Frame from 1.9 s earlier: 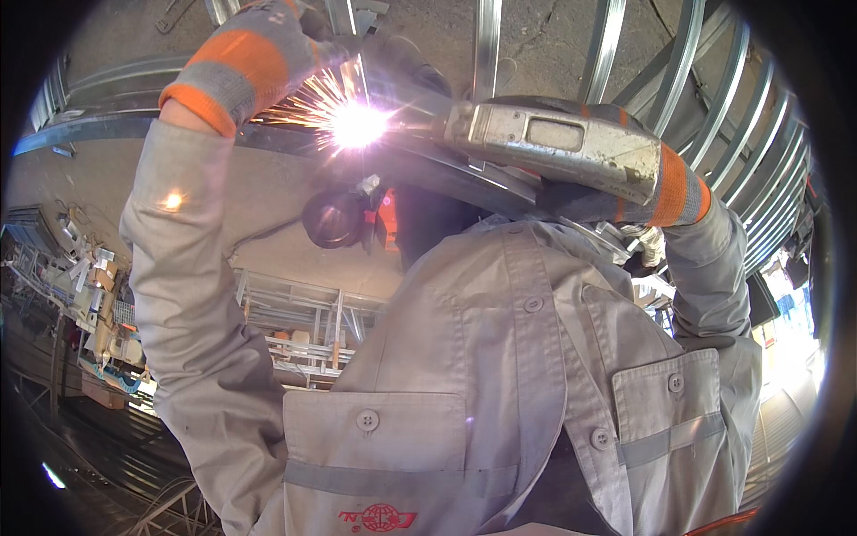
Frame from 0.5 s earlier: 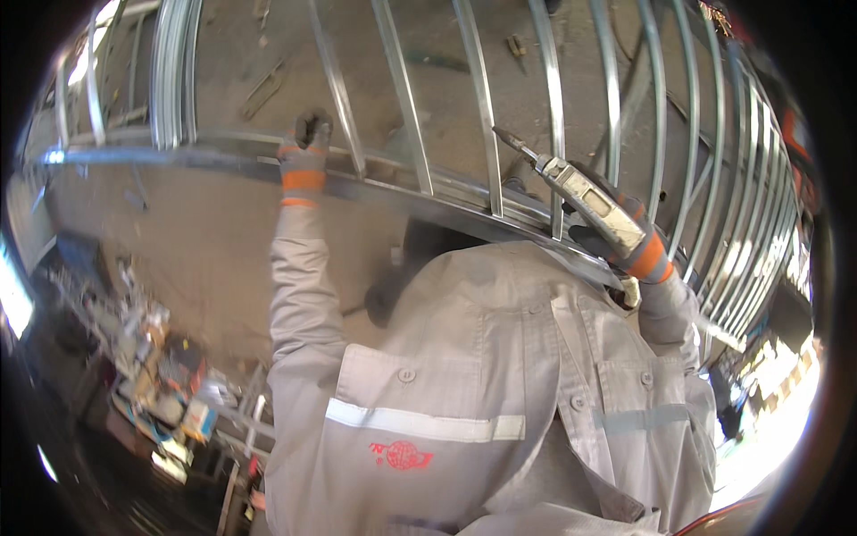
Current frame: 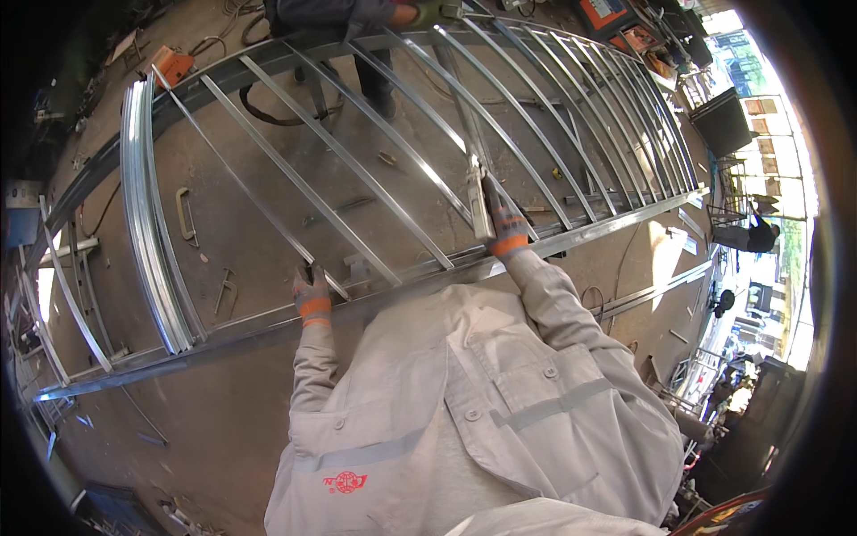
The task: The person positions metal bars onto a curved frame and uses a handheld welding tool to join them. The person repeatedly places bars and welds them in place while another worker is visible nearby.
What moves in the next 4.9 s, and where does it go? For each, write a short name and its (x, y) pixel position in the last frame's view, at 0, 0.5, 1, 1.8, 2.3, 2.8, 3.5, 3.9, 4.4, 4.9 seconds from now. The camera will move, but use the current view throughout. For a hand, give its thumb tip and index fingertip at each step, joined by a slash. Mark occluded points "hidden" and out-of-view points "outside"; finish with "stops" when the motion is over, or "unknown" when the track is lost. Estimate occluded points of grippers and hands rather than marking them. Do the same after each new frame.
handheld silver welding gun: (478, 201) (458, 188) (467, 184) (474, 186) stops
thin flat metal strip: hidden hidden hidden hidden hidden hidden hidden hidden (318, 238) (308, 265)
left hand: (316, 262)/(304, 261) (311, 261)/(296, 261) (304, 264)/(294, 269) (328, 279)/(320, 264) (338, 283)/(342, 271) (383, 257)/(389, 258) (286, 259)/(297, 247) (326, 244)/(338, 241) (285, 237)/(297, 238) (314, 251)/(300, 244)
right hand: (485, 237)/(491, 197) (468, 205)/(461, 168) (459, 230)/(459, 197) (383, 290)/(383, 264) (387, 266)/(375, 254) (413, 265)/(413, 259) (322, 226)/(314, 219) (315, 200)/(304, 204) (361, 223)/(368, 224) (349, 253)/(353, 250)

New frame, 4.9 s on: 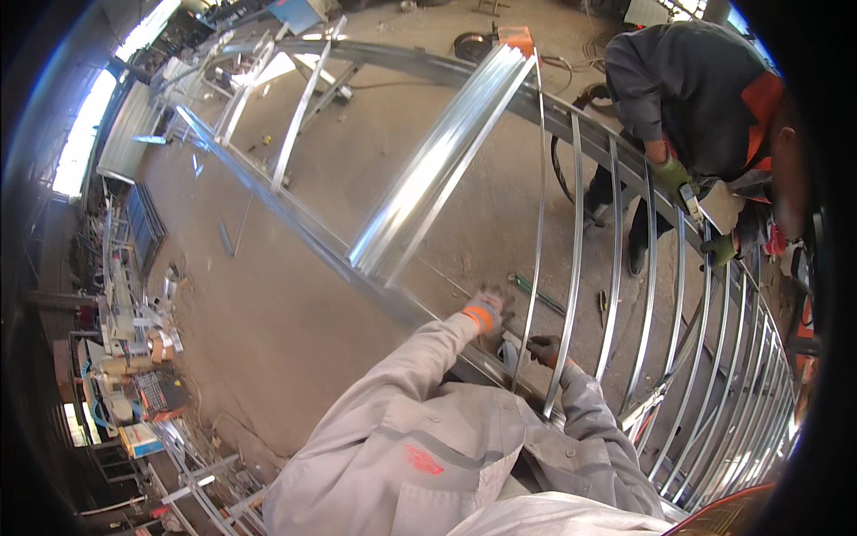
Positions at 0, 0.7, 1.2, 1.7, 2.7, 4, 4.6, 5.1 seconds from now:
handheld silver welding gun: (643, 406) (643, 406) (643, 406) (643, 406) (643, 406) (642, 415) hidden (747, 497)
thin flat metal strip: (493, 316) (465, 304) (423, 293) (411, 289) (387, 286) hidden hidden hidden
left hand: (508, 314)/(504, 297) (454, 290)/(444, 277) (398, 206)/(401, 195) (371, 220)/(375, 218) (336, 230)/(338, 229) (551, 398)/(560, 385) (639, 438)/(636, 429) (638, 450)/(635, 442)
right hand: (526, 343)/(528, 342) (464, 320)/(478, 302) (435, 309)/(442, 297) (430, 308)/(436, 299) (400, 309)/(404, 307) (624, 437)/(655, 424) unknown

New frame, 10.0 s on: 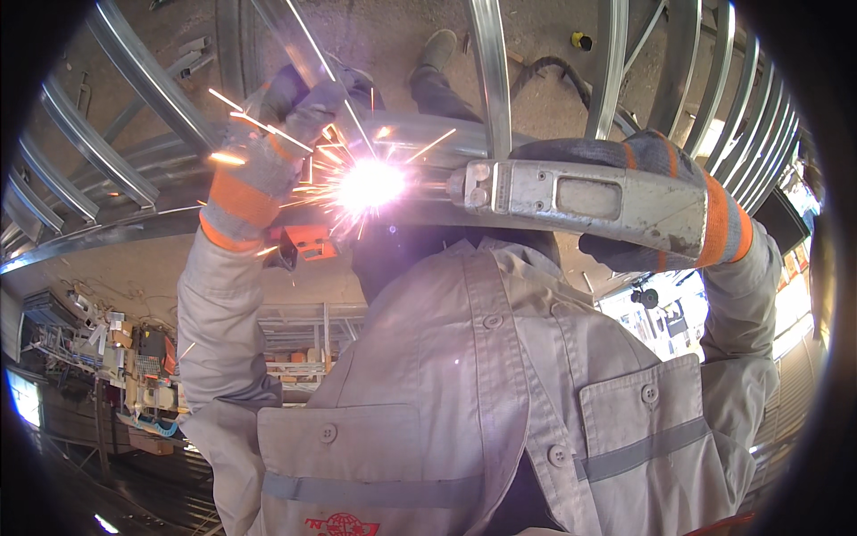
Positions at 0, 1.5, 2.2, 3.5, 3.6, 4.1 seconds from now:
handheld silver welding gun: hidden (650, 104) (626, 38) (672, 90) stops
left hand: (322, 92)/(332, 82) (160, 151)/(128, 135) unknown

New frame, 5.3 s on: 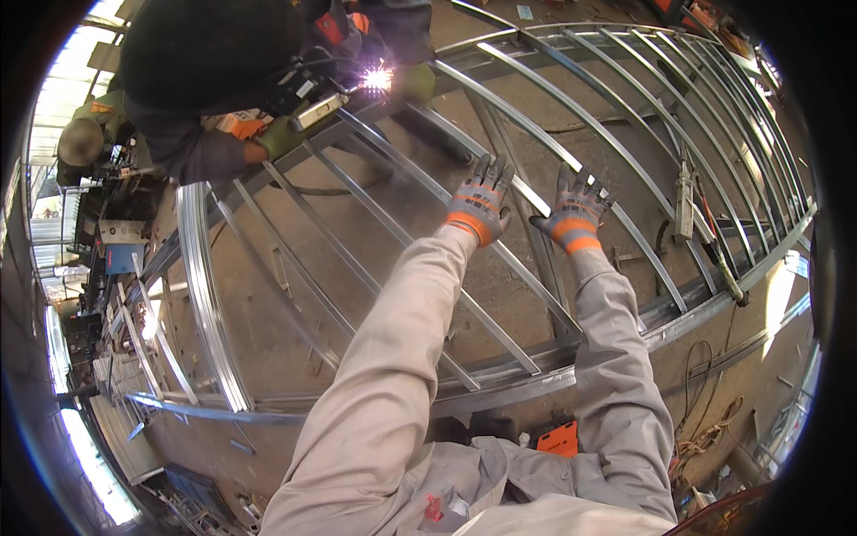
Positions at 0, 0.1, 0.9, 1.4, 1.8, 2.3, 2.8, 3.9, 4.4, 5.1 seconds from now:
left hand: (506, 212)/(507, 164) (505, 214)/(507, 165) (511, 134)/(517, 108) (511, 137)/(517, 108) (532, 152)/(528, 118) (498, 206)/(513, 169) (504, 187)/(508, 145) (505, 181)/(514, 145) (515, 185)/(518, 146) (490, 147)/(495, 114)
right hand: (536, 222)/(568, 165) (540, 221)/(565, 168) (541, 207)/(551, 173) (538, 201)/(557, 170) (552, 213)/(569, 178) (561, 220)/(577, 182) (564, 215)/(577, 179) (503, 217)/(524, 169) (515, 217)/(534, 182) (513, 210)/(535, 181)

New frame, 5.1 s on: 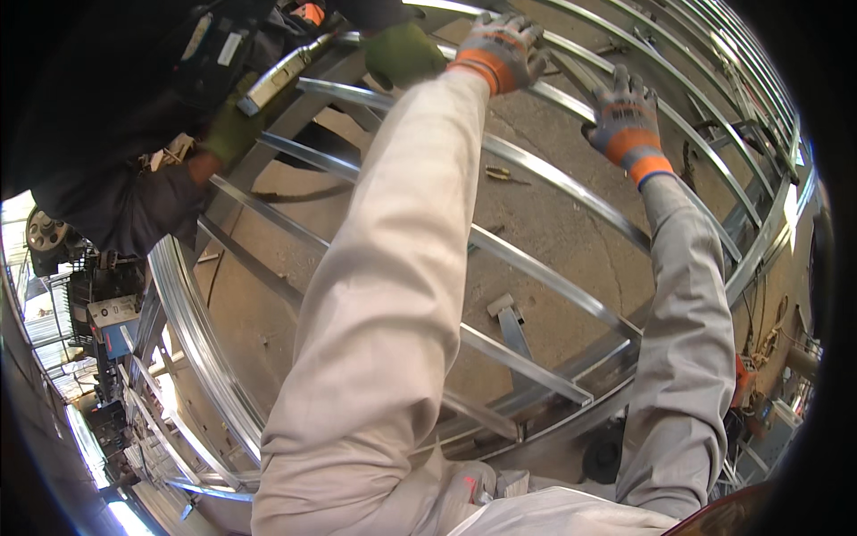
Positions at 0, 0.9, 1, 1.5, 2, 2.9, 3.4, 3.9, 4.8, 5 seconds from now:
left hand: (546, 57)/(537, 24) (537, 74)/(523, 46) (528, 85)/(514, 53) (517, 106)/(507, 66) (503, 92)/(502, 58) (465, 165)/(468, 116) (457, 156)/(470, 111) (467, 155)/(468, 113) (383, 206)/(392, 162) (371, 206)/(379, 157)
right hand: (594, 127)/(604, 91) (565, 109)/(573, 73) (568, 110)/(576, 75) (559, 107)/(570, 73) (515, 146)/(525, 87) (547, 146)/(542, 112) (507, 147)/(517, 99) (503, 194)/(498, 144) (481, 207)/(489, 185) (463, 192)/(475, 143)

